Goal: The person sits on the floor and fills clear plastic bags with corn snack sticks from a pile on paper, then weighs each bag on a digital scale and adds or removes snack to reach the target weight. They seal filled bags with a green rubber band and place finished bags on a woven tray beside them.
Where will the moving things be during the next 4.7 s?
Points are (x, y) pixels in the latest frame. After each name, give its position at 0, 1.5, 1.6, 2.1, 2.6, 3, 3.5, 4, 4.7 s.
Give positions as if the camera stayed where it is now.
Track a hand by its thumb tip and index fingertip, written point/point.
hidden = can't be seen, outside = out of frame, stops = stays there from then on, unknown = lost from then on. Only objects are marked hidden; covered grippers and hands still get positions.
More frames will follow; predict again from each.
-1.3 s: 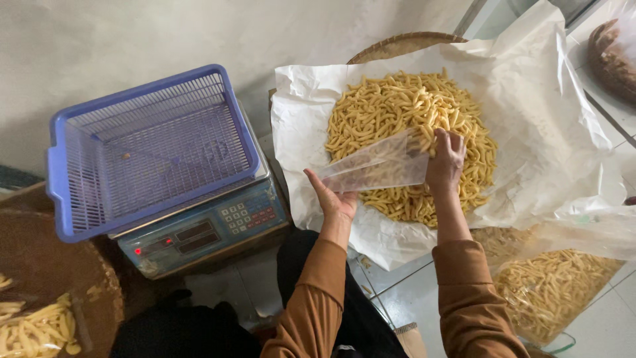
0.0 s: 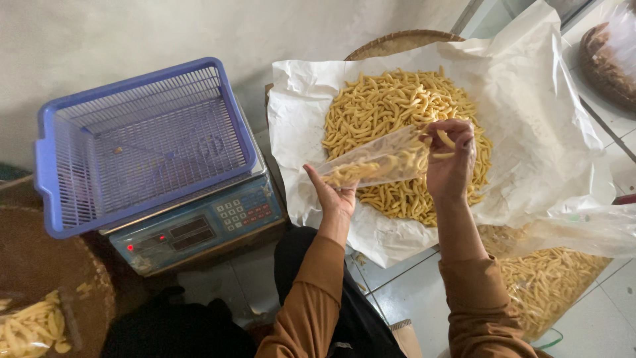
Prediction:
handful of corn snack sticks: (433, 145) (354, 170) (353, 169) (353, 170) (354, 170) hidden hidden hidden hidden
handful of corn snack sticks: hidden (429, 130) (427, 132) (478, 129) (443, 129) (445, 130) (457, 125) (438, 128) (396, 154)
left hand: (304, 168)/(330, 158) (299, 173)/(331, 158) (299, 173)/(331, 159) (307, 169)/(334, 157) (309, 168)/(336, 155) (308, 169)/(334, 157) (309, 168)/(338, 156) (308, 169)/(337, 158) (324, 166)/(350, 163)
right hand: (470, 136)/(445, 125) (402, 157)/(420, 137) (403, 159)/(417, 138) (484, 119)/(501, 116) (424, 126)/(448, 113) (428, 133)/(448, 116) (481, 107)/(482, 96) (451, 114)/(451, 107) (412, 153)/(406, 129)

